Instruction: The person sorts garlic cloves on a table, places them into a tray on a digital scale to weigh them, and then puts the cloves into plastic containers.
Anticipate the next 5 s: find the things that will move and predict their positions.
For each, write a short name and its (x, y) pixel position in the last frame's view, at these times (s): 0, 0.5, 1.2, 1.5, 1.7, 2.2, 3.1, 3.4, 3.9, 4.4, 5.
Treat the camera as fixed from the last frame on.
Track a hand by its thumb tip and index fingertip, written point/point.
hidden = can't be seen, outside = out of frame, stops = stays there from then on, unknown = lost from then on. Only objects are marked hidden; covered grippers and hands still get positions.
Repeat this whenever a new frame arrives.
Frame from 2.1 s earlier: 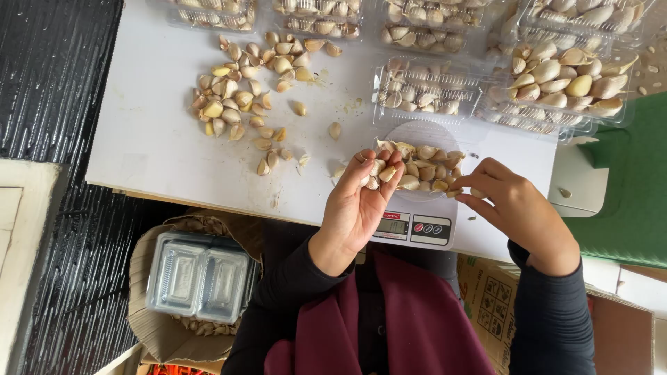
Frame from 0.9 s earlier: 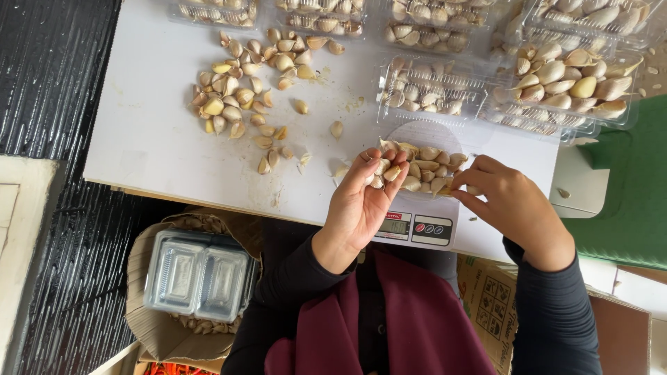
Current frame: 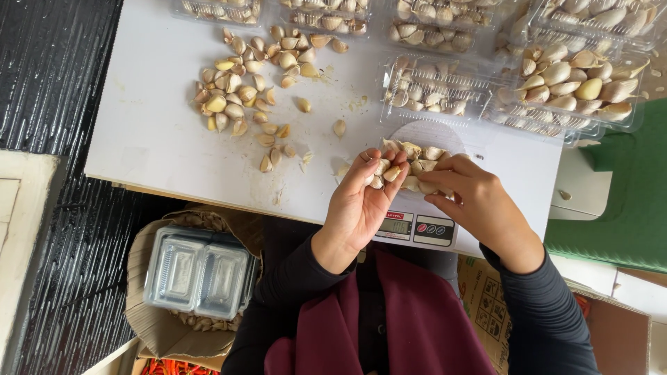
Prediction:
handful of garlic cloves: (385, 169) (383, 169) (382, 170) (376, 167) stops
left hand: (376, 160)/(378, 153) (374, 160)/(377, 153) (372, 160)/(375, 153) (369, 157)/(369, 154) (366, 157)/(367, 150) (364, 155)/(366, 149) (361, 157)/(364, 150) (364, 158)/(366, 152) stops
right hand: (425, 194)/(422, 177) (428, 183)/(426, 170) (428, 179)/(427, 166) (443, 166)/(445, 156) (424, 165)/(430, 155) (409, 163)/(409, 162) (433, 182)/(433, 149) (429, 188)/(427, 149) (417, 185)/(411, 156) (440, 179)/(436, 165) (454, 182)/(455, 177)

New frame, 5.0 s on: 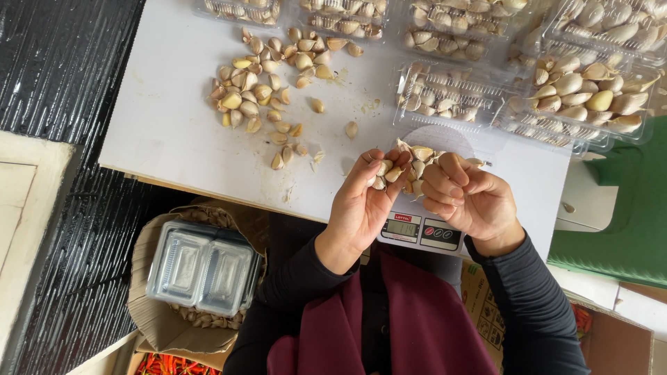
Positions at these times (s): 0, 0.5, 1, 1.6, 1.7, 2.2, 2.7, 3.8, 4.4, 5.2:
handful of garlic cloves: (386, 173) (390, 176) (387, 176) (377, 174) (378, 175) (377, 172) (378, 182) (361, 175) (355, 169) (359, 158)
left hand: (378, 162)/(381, 156) (384, 163)/(385, 156) (387, 166)/(384, 162) (373, 163)/(371, 158) (373, 164)/(371, 159) (369, 162)/(376, 149) (375, 163)/(389, 134) (362, 163)/(367, 141) (354, 159)/(354, 141) (365, 167)/(370, 133)
right hand: (463, 187)/(465, 182) (421, 202)/(427, 184) (396, 183)/(406, 173) (437, 164)/(446, 158) (425, 161)/(435, 157) (422, 167)/(422, 164) (385, 187)/(382, 161) (432, 154)/(436, 148) (441, 165)/(435, 152) (434, 178)/(432, 173)

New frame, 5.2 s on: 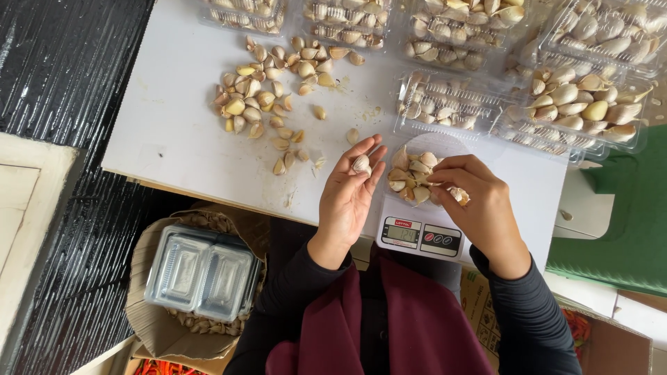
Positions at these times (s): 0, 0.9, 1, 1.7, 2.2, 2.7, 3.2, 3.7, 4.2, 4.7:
left hand: (366, 174)/(372, 141) (398, 188)/(417, 176) (387, 192)/(411, 164) (405, 185)/(431, 154) (398, 184)/(412, 162) (333, 178)/(325, 148) (286, 173)/(261, 141) (268, 146)/(247, 118) (276, 173)/(273, 142) (275, 163)/(263, 143)
right hand: (434, 185)/(433, 180) (417, 194)/(417, 173) (413, 193)/(413, 173) (432, 185)/(428, 171) (420, 185)/(412, 188) (380, 221)/(387, 159) (404, 215)/(407, 151) (354, 210)/(323, 164) (302, 169)/(269, 120) (291, 158)/(266, 131)

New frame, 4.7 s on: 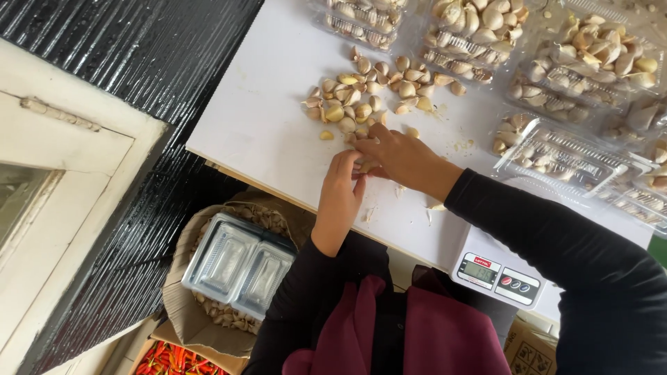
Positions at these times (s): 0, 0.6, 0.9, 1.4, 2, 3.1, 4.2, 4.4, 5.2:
small bunch of garlic cloves: (365, 164) (377, 163) (383, 163) (395, 163) (581, 224) (600, 220) (579, 222) (571, 219) (558, 227)
left hand: (363, 178)/(361, 156) (373, 181)/(366, 167) (366, 184)/(364, 171) (384, 205)/(384, 192) (495, 245)/(502, 227) (567, 229)/(569, 224) (570, 253)/(579, 246) (562, 253)/(570, 242) (539, 232)/(544, 221)
right hand: (374, 174)/(358, 144) (372, 170)/(364, 158) (370, 173)/(366, 157) (396, 170)/(389, 163) (569, 237)/(556, 238) (600, 229)/(589, 228) (588, 229)/(573, 231) (579, 232)/(570, 221) (573, 232)/(556, 226)

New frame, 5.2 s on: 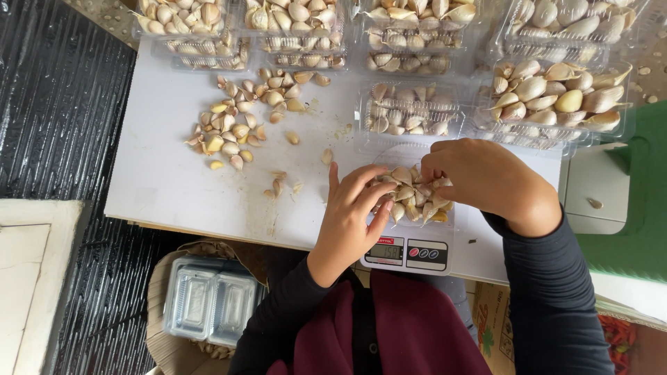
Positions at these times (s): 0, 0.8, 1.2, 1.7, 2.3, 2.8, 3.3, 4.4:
clear plastic container of garlic cloves: (411, 194) (411, 194) (410, 193) (408, 190) (416, 185) (418, 76) (414, 92) (425, 90)
left hand: (390, 202)/(392, 189) (408, 215)/(414, 202) (381, 196)/(375, 169) (335, 199)/(331, 150) (369, 210)/(359, 180) (353, 111)/(339, 88) (369, 108)/(355, 91) (369, 97)/(348, 83)
right hand: (444, 188)/(430, 186) (427, 207)/(430, 201) (434, 128)/(435, 95) (431, 226)/(421, 193) (448, 211)/(451, 198) (459, 139)/(483, 100) (429, 164)/(445, 127) (441, 185)/(466, 133)

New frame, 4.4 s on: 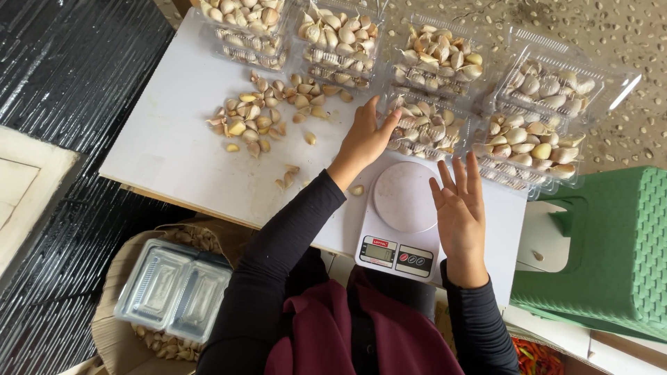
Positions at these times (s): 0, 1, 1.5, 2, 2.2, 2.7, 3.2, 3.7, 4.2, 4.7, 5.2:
empty clear plastic clamshell container: (175, 292) (175, 292) (174, 288) (173, 289) (173, 291) (163, 297) (163, 297) (215, 249) (401, 170) (412, 170) (411, 170)
left hand: (399, 111)/(376, 98) (215, 320)/(194, 313) (225, 300)/(213, 299) (226, 288)/(221, 289) (219, 290)/(216, 289) (203, 310)/(196, 301) (169, 335)/(143, 343) (167, 271)/(172, 259) (355, 177)/(357, 168) (364, 171)/(363, 146) (351, 181)/(349, 154)
right hand: (446, 192)/(472, 154) (185, 294)/(169, 288) (211, 267)/(195, 257) (203, 263)/(190, 259) (201, 262)/(191, 259) (187, 271)/(183, 266) (194, 280)/(175, 265) (264, 253)/(258, 244) (452, 193)/(453, 191) (453, 197)/(456, 182) (451, 189)/(456, 178)

